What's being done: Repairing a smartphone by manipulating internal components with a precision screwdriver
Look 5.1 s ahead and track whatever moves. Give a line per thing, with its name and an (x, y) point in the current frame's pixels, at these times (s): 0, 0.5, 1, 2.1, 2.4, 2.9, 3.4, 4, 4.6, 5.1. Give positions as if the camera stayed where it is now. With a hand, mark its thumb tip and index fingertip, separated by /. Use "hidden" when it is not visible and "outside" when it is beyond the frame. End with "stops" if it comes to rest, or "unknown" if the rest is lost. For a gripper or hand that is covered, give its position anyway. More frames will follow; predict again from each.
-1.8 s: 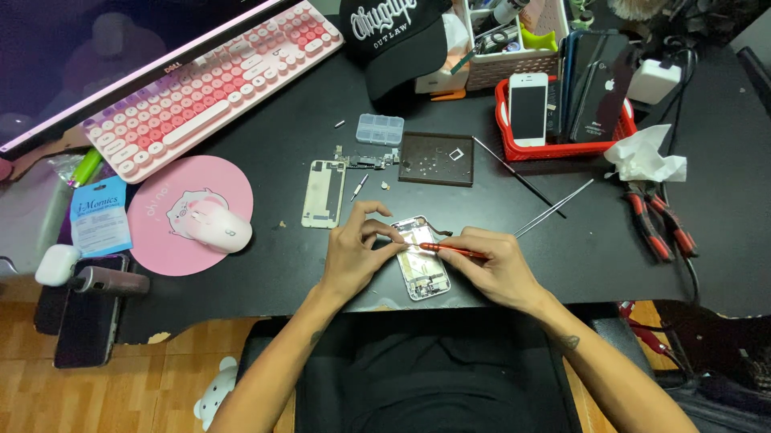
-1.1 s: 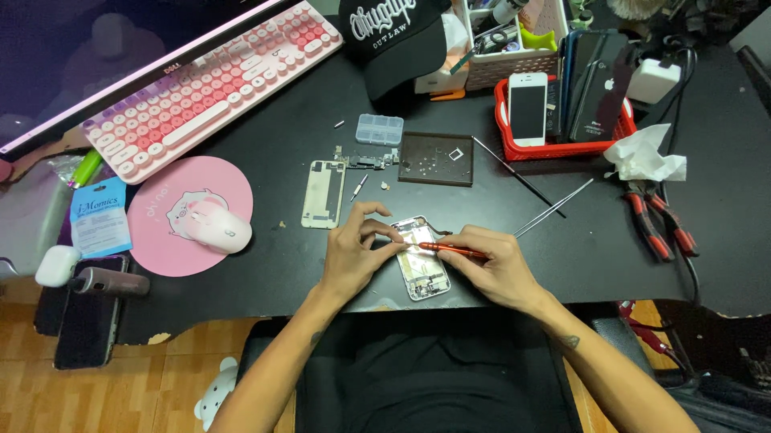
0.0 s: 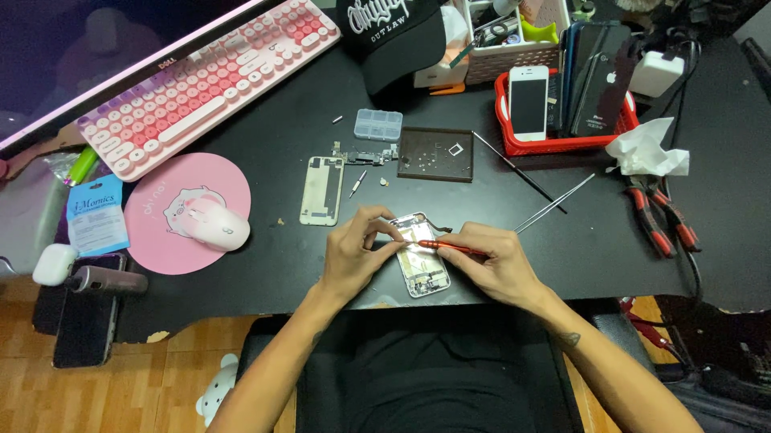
left hand: (402, 241)/(391, 221) (403, 241)/(401, 225) (403, 239)/(395, 223) (403, 240)/(402, 230) (404, 241)/(401, 234) (404, 242)/(398, 236) (403, 241)/(398, 242) (400, 244)/(397, 241) (402, 242)/(394, 237) (401, 240)/(393, 236)

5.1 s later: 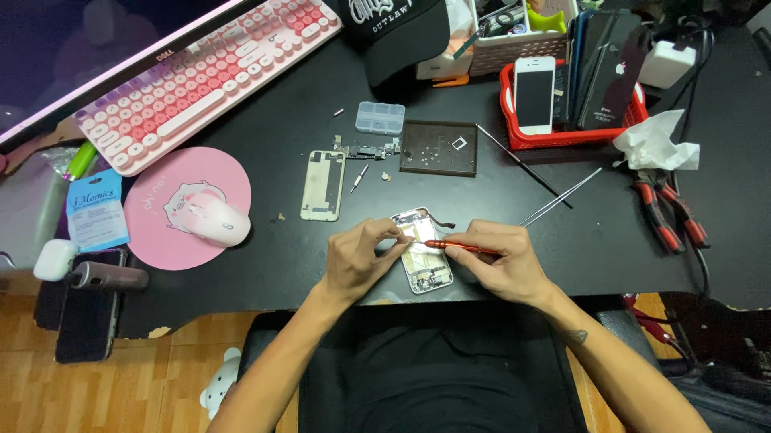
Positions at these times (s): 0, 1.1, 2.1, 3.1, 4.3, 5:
red precision screwdriver: (459, 247) (458, 246) (458, 245) (436, 239) (430, 237) (429, 236)
left hand: (402, 236)/(394, 232) (403, 237)/(396, 231) (437, 284)/(398, 201) (431, 305)/(377, 187) stops
right hand: (448, 247)/(441, 244) (447, 247)/(440, 242) (447, 247)/(440, 241) (434, 240)/(429, 234) stops

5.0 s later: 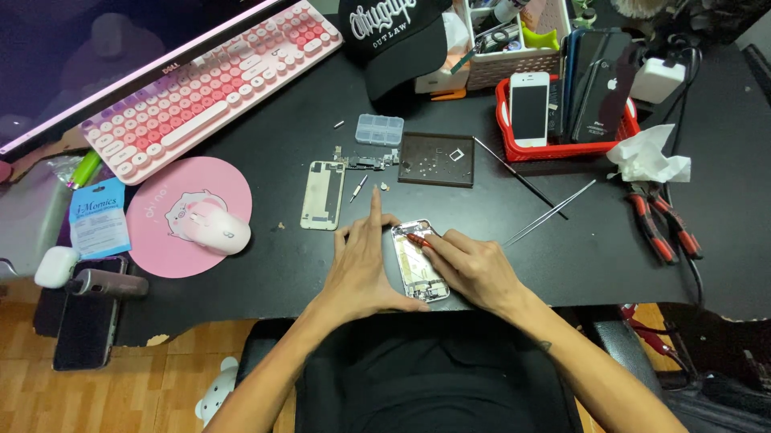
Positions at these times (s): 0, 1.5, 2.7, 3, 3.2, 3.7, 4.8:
right hand: (431, 248)/(426, 243) (416, 246)/(414, 239) (414, 247)/(412, 237) (414, 244)/(416, 241) (411, 252)/(410, 238) (413, 243)/(416, 244) (411, 239)/(419, 246)

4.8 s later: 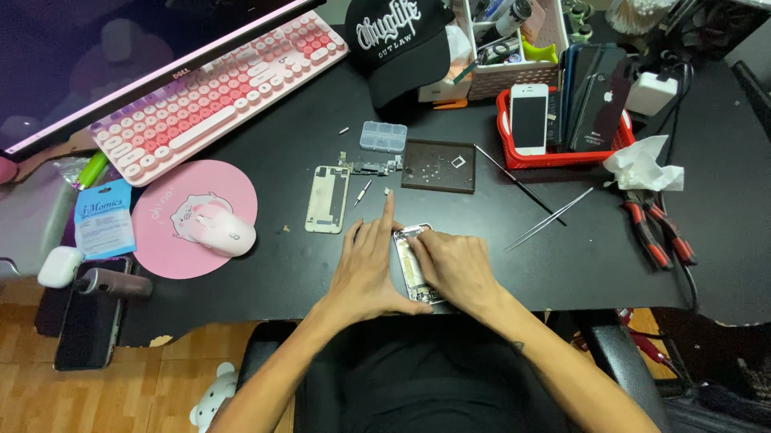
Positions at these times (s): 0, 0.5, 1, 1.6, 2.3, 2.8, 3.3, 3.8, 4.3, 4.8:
right hand: (414, 243)/(422, 249) (412, 247)/(415, 245) (414, 247)/(415, 241) (413, 249)/(415, 240) (413, 244)/(419, 241) (415, 247)/(419, 247) (414, 243)/(410, 229) (413, 241)/(408, 228) (412, 248)/(417, 240) (413, 243)/(418, 242)

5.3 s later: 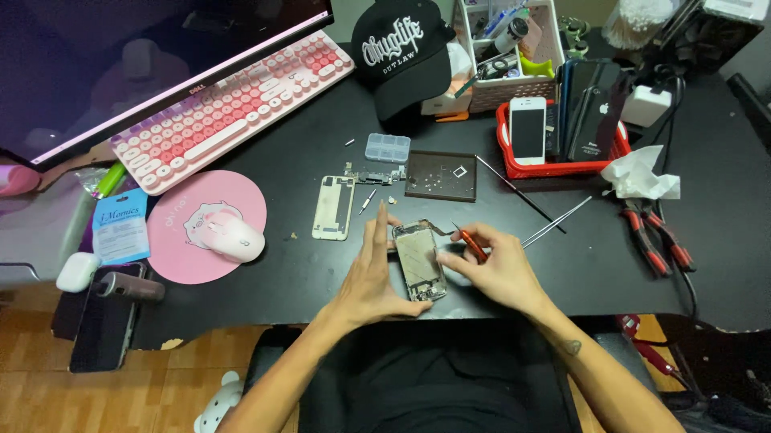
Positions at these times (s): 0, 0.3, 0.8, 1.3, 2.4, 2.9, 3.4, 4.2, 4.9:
opened white smartphone chassis: (420, 262) (432, 259) (465, 370) (471, 394) (476, 407) (469, 399) (426, 307) (415, 272) (407, 261)
red precision screwdriver: (473, 247) (473, 250) (523, 323) (533, 360) (534, 378) (526, 362) (486, 315) (472, 257) (446, 296)
left hand: (431, 308)/(382, 201) (433, 317)/(382, 194) (449, 341)/(468, 341) (453, 375)/(468, 389) (452, 402)/(472, 397) (450, 383)/(465, 397) (446, 330)/(427, 252) (426, 305)/(427, 222) (425, 288)/(393, 245)
right hand: (446, 260)/(452, 241) (442, 268)/(445, 242) (497, 347)/(484, 348) (508, 392)/(517, 397) (510, 422)/(513, 421) (509, 401)/(486, 393) (440, 331)/(460, 334) (438, 272)/(444, 260) (420, 310)/(419, 304)

